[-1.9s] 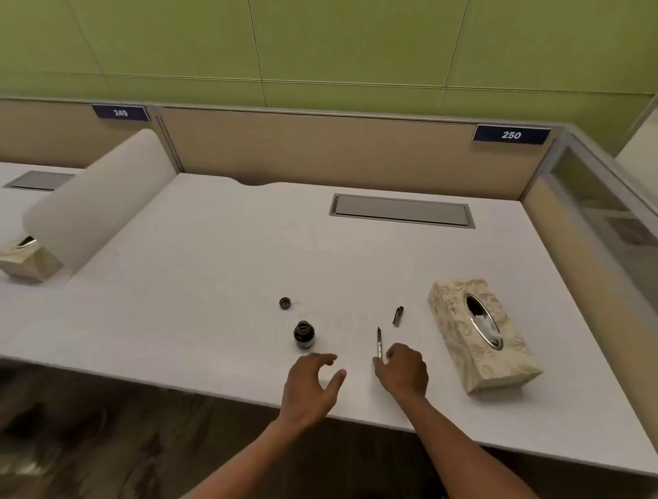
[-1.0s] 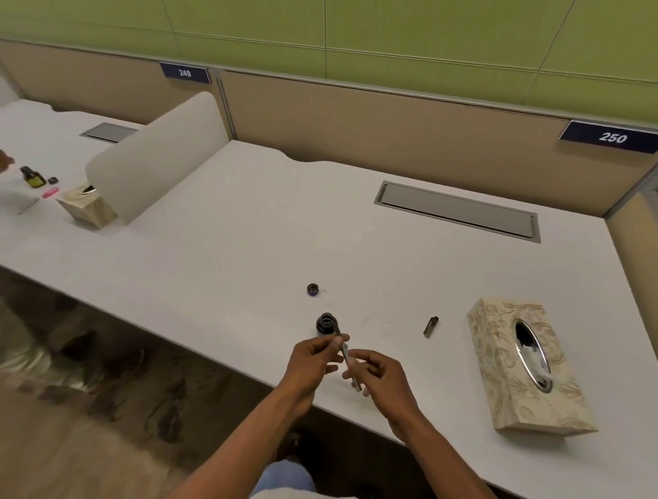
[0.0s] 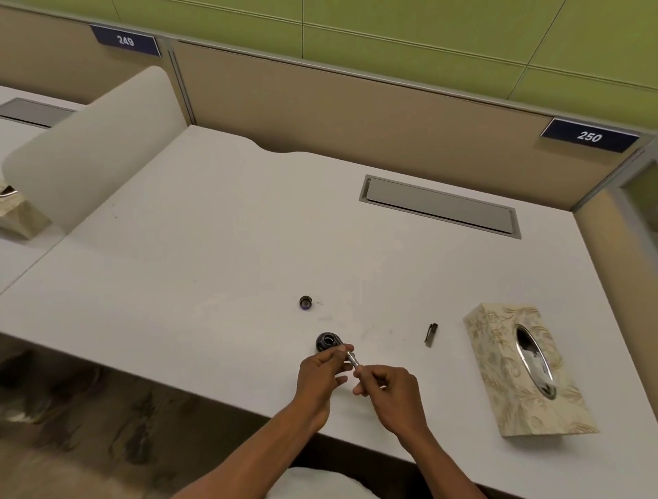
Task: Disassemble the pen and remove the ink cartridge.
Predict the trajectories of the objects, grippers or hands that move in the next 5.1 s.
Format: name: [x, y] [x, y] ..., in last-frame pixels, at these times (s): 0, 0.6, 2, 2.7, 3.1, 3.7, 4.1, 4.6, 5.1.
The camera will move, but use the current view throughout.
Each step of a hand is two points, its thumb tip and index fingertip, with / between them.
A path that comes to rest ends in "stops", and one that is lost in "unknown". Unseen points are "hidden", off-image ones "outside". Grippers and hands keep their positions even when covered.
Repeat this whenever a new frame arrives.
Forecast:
pen nib section with red-ended ink cartridge: [347, 353] [352, 356] [377, 355] [374, 353] [372, 349] [370, 339] [385, 337] [392, 338] [390, 333]
silver pen barrel: [358, 367] [363, 369] [398, 374] [407, 377] [400, 370] [400, 355] [420, 353] [434, 358] [441, 360]
left hand: [344, 353]/[355, 350] [347, 355]/[359, 353] [378, 349]/[390, 348] [382, 350]/[381, 353] [370, 353]/[378, 352] [369, 338]/[375, 341] [384, 336]/[388, 338] [388, 335]/[393, 338] [384, 328]/[387, 330]
right hand: [358, 367]/[350, 376] [361, 371]/[355, 378] [392, 372]/[382, 378] [386, 370]/[388, 363] [382, 368]/[387, 363] [386, 347]/[384, 341] [396, 353]/[401, 343] [408, 359]/[412, 352] [413, 361]/[416, 352]

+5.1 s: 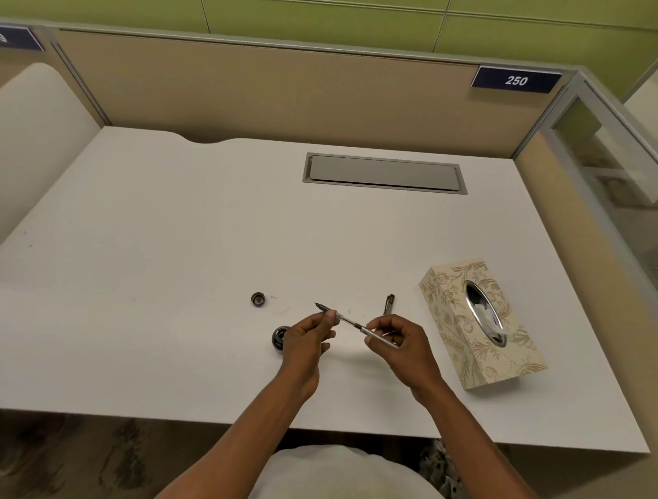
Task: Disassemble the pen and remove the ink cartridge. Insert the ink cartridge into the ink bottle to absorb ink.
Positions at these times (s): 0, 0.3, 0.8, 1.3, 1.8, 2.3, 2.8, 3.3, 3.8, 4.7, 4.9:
pen nib section with red-ended ink cartridge: [340, 316] [339, 315] [350, 335] [346, 341] [344, 338] [340, 334] [302, 326] [287, 321] [282, 320] stops
silver pen barrel: [380, 339] [388, 334] [377, 323] [369, 321] [373, 337] stops
left hand: [333, 312]/[337, 313] [327, 308]/[332, 310] [338, 328]/[342, 329] [334, 334]/[339, 334] [332, 334]/[335, 334] [324, 332]/[333, 337] [287, 339]/[287, 319] [287, 335]/[287, 316] [286, 327]/[281, 311] [284, 328]/[277, 311] [282, 330]/[275, 310]
right hand: [366, 340]/[367, 330] [382, 339]/[383, 330] [371, 325]/[374, 323] [365, 324]/[370, 321] [379, 324]/[376, 329] [361, 338]/[359, 335] [316, 317]/[316, 315] [292, 306]/[290, 306] [278, 304]/[280, 304] [276, 304]/[275, 306] [275, 308]/[274, 307]

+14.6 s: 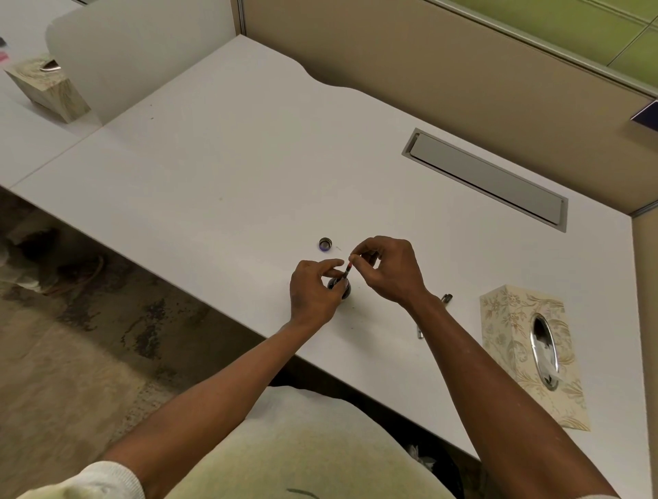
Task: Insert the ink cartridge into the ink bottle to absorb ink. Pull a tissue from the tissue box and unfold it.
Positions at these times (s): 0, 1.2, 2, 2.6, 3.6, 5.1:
pen nib section with red-ended ink cartridge: [345, 274] [348, 269] [338, 258] [333, 252] [410, 281] [413, 282]
left hand: [345, 277]/[342, 260] [346, 274]/[344, 257] [340, 268]/[335, 253] [338, 259]/[334, 248] [411, 288]/[413, 273] [417, 290]/[416, 275]
right hand: [355, 258]/[354, 260] [357, 254]/[353, 254] [374, 253]/[373, 253] [432, 276]/[431, 274] [552, 371]/[560, 342] [606, 357]/[612, 339]

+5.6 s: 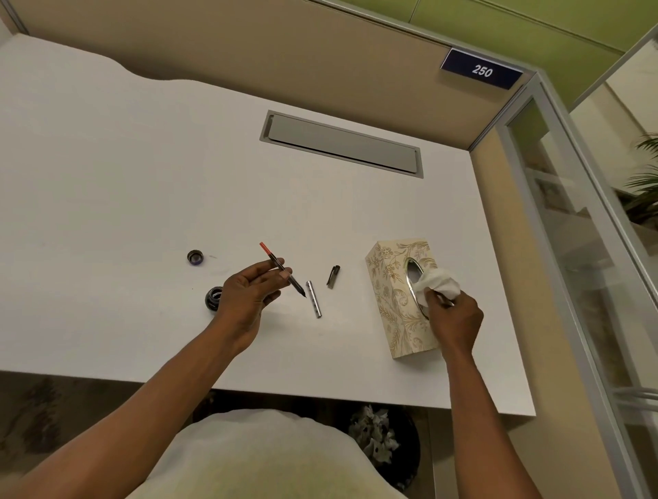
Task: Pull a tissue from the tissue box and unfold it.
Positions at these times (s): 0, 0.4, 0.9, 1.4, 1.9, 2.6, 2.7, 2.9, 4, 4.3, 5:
pen nib section with red-ended ink cartridge: [283, 270] [285, 272] [287, 274] [284, 274] [284, 274] [283, 274] [281, 274] [280, 271] [271, 272] [262, 270] [252, 271]
white tissue: [437, 284] [443, 288] [446, 298] [440, 273] [445, 264] [506, 253] [506, 250] [465, 231] [384, 276] [357, 296] [323, 301]
left hand: [286, 275]/[285, 261] [287, 278]/[286, 264] [289, 280]/[288, 266] [287, 280]/[286, 265] [288, 281]/[287, 266] [285, 280]/[284, 265] [284, 280]/[283, 265] [283, 277]/[282, 263] [272, 279]/[271, 264] [265, 277]/[263, 263] [255, 277]/[253, 263]
right hand: [426, 290]/[433, 299] [444, 288]/[437, 288] [459, 296]/[451, 285] [427, 303]/[439, 300] [431, 295]/[432, 285] [490, 272]/[497, 251] [485, 267]/[495, 245] [455, 262]/[465, 232] [404, 288]/[419, 257] [374, 300]/[371, 270] [338, 300]/[344, 299]

